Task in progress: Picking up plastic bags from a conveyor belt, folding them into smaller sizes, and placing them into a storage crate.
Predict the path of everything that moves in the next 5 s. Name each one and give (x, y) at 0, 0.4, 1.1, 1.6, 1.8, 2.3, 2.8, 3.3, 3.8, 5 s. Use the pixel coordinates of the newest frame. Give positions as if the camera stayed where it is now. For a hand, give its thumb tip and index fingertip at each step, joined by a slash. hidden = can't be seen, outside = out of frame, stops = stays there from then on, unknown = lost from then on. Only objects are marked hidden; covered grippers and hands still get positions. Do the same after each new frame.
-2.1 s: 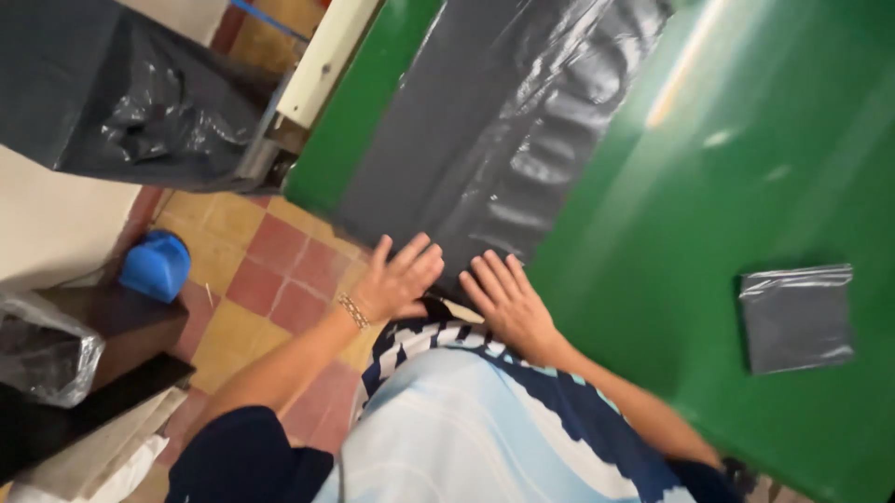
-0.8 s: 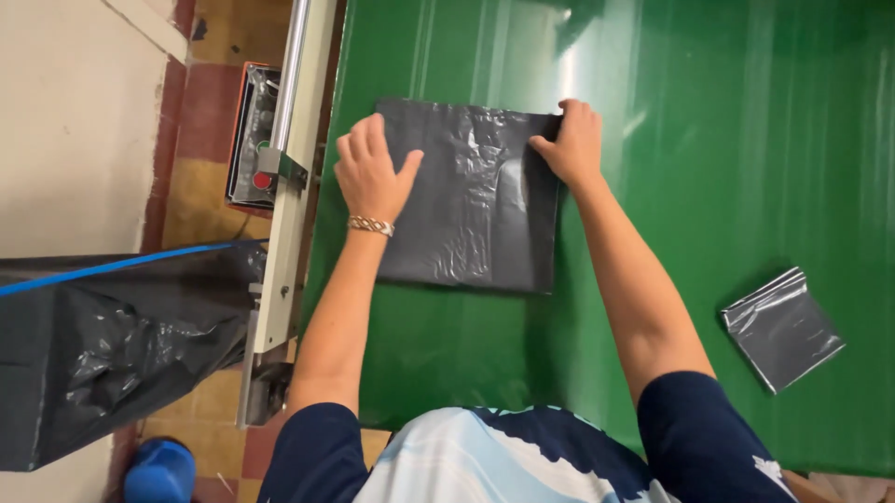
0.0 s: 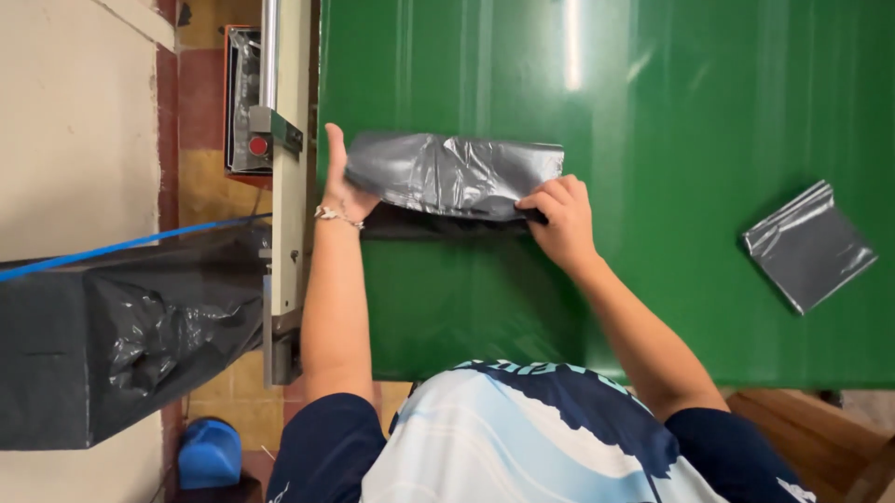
dark gray plastic bag: (454, 182) (461, 191) (493, 216) (504, 218) (592, 245) (822, 250) (795, 248) outside outside outside
small folded gray plastic bag: (810, 247) (810, 247) (810, 247) (810, 247) (810, 247) (857, 295) outside outside hidden hidden
left hand: (329, 128)/(383, 131) (406, 242)/(396, 226) (457, 172)/(467, 212) (481, 192)/(473, 183) (588, 238)/(575, 226) (813, 216)/(792, 204) (766, 210)/(756, 192) outside outside outside
right hand: (526, 208)/(523, 208) (529, 231)/(519, 217) (515, 262)/(506, 262) (514, 240)/(511, 236) (585, 254)/(594, 241) (839, 271)/(871, 259) (837, 274)/(871, 259) outside outside outside

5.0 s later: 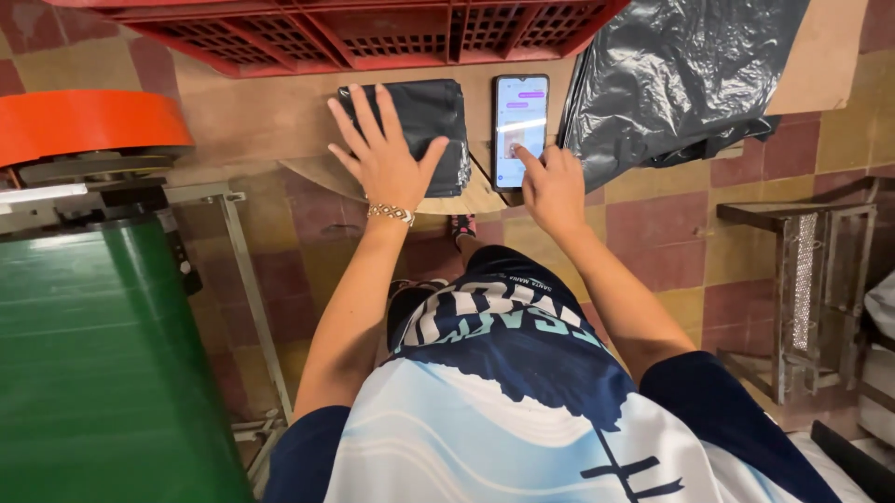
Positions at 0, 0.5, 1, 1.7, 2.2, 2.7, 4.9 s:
stack of folded gray plastic bags: (411, 140) (411, 140) (406, 146) (432, 167) (404, 144) outside hidden
left hand: (449, 134)/(378, 88) (454, 132)/(393, 84) (384, 110)/(349, 113) (420, 155)/(367, 129) (363, 141)/(306, 85) outside unknown
right hand: (534, 168)/(518, 146) (503, 166)/(499, 143) (410, 141)/(454, 122) (432, 162)/(457, 130) (463, 104)/outside outside (567, 155)/(564, 141)

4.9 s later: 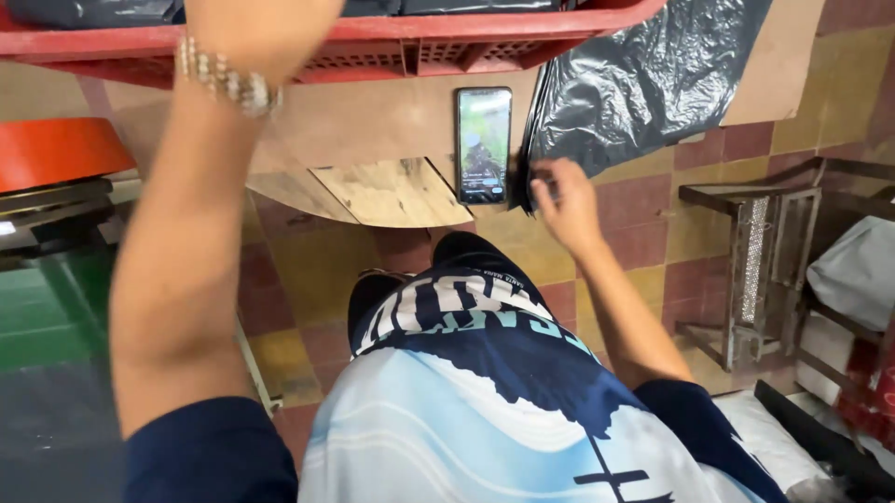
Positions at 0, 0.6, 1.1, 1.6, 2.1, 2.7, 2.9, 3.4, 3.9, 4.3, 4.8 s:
right hand: (535, 180)/(532, 165) (512, 190)/(506, 170) (496, 133)/(484, 108) (511, 133)/(504, 113) (508, 138)/(490, 116) (519, 145)/(509, 129) (505, 148)/(498, 137) (293, 459)/(308, 455) outside outside outside

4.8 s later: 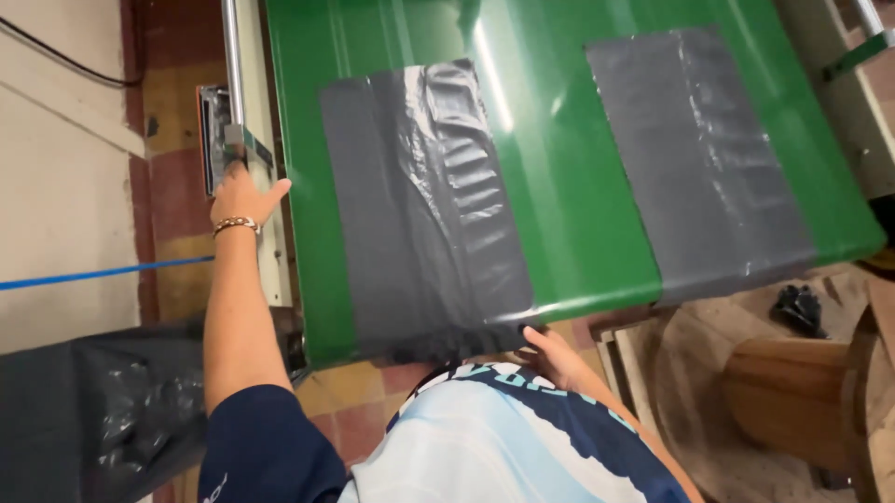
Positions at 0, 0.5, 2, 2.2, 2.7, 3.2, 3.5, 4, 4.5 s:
long gray plastic bag: (427, 210) (424, 213) (433, 149) (433, 149) hidden hidden hidden hidden hidden
left hand: (291, 180)/(239, 169) (377, 221)/(366, 204) (520, 231)/(525, 218) (671, 304)/(684, 292) outside outside outside stops
right hand: (514, 327)/(520, 324) (509, 348)/(515, 347) (685, 442)/(689, 440) outside outside outside outside outside outside

